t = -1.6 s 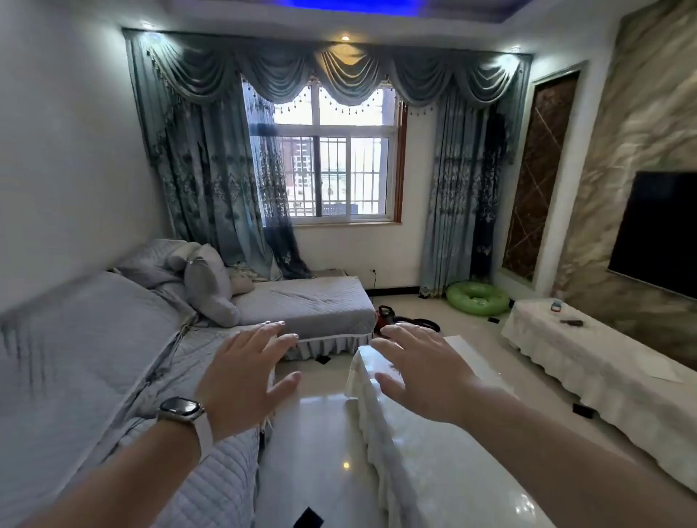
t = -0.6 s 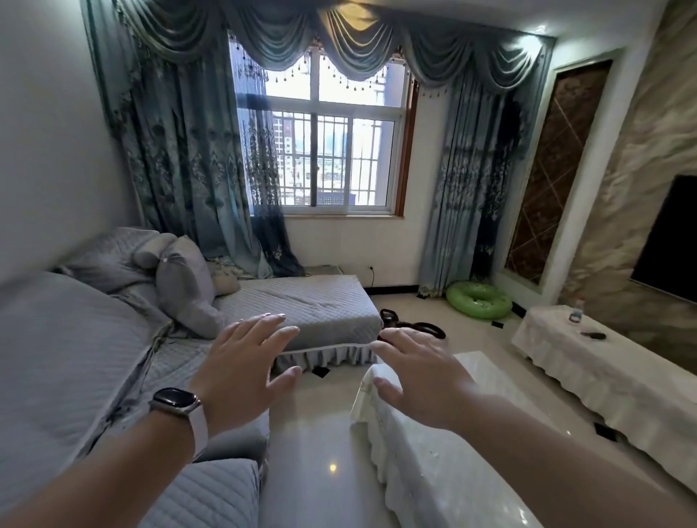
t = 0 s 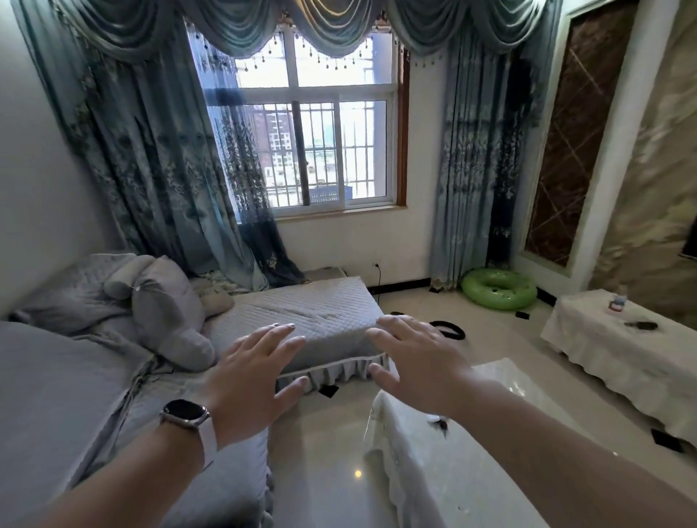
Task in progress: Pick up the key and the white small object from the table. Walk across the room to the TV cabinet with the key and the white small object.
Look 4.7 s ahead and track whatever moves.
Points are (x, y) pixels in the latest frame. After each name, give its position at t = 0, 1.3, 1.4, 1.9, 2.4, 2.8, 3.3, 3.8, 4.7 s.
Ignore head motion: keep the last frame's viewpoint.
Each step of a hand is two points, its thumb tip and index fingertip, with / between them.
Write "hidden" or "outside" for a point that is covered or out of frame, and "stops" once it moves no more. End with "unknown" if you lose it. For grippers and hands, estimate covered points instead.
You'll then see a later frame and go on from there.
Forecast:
small key with white head: hidden (434, 407) (434, 407) (434, 407) (434, 407) (437, 407) (438, 405) (435, 381) hidden
black key bunch with white fob: (439, 425) (439, 425) (439, 425) (439, 425) (439, 425) (438, 423) (437, 420) (441, 399) (457, 397)
left hand: (307, 377)/(303, 334) (365, 321)/(372, 312) (375, 322)/(382, 313) (414, 342)/(417, 340) (429, 389)/(433, 386) (431, 402)/(432, 402) (434, 401)/(433, 401) (438, 371)/(438, 372) (467, 353)/(464, 356)
right hand: (371, 365)/(369, 333) (393, 328)/(401, 318) (403, 330)/(411, 321) (441, 347)/(445, 344) (443, 402)/(451, 404) (437, 419)/(447, 417) (440, 418)/(442, 421) (453, 386)/(450, 389) (467, 382)/(467, 381)

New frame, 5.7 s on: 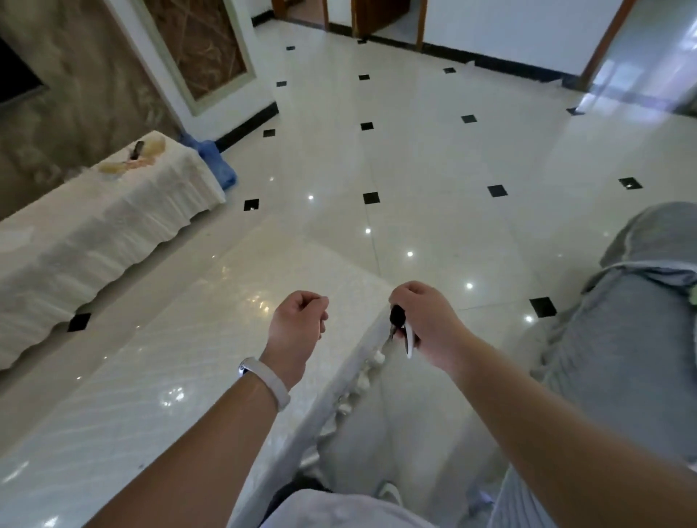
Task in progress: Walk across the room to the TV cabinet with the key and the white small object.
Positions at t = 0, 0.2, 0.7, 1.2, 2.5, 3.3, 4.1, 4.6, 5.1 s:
small key with white head: hidden (354, 296) (393, 212) (439, 170) (424, 65) (358, 31) hidden hidden hidden
black key bunch with white fob: (402, 327) (430, 301) (456, 213) (499, 177) (470, 56) (386, 12) (318, 8) (249, 14) (202, 32)
left hand: (322, 302)/(324, 308) (356, 275)/(358, 279) (399, 197)/(401, 198) (447, 159)/(449, 161) (424, 59)/(426, 57) (357, 27)/(357, 24) (294, 22)/(294, 24) (222, 36)/(222, 37) (177, 49)/(180, 48)
right hand: (393, 303)/(388, 303) (427, 281)/(422, 280) (456, 200)/(451, 201) (499, 165)/(496, 166) (466, 53)/(466, 52) (376, 13)/(379, 12) (310, 11)/(310, 9) (241, 16)/(241, 14) (194, 34)/(195, 33)

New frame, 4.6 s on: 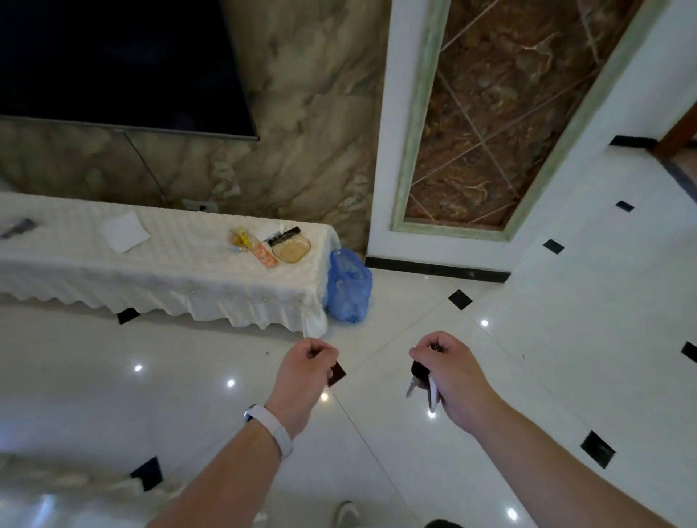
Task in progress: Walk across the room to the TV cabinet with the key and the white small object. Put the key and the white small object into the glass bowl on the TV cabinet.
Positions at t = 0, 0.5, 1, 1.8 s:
black key bunch with white fob: (424, 380) (363, 273) (344, 209) (300, 218)
left hand: (335, 353)/(334, 355) (296, 269)/(297, 273) (297, 204)/(297, 207) (269, 222)/(269, 222)
right hand: (413, 355)/(415, 356) (354, 259)/(357, 260) (334, 198)/(337, 200) (297, 213)/(298, 213)

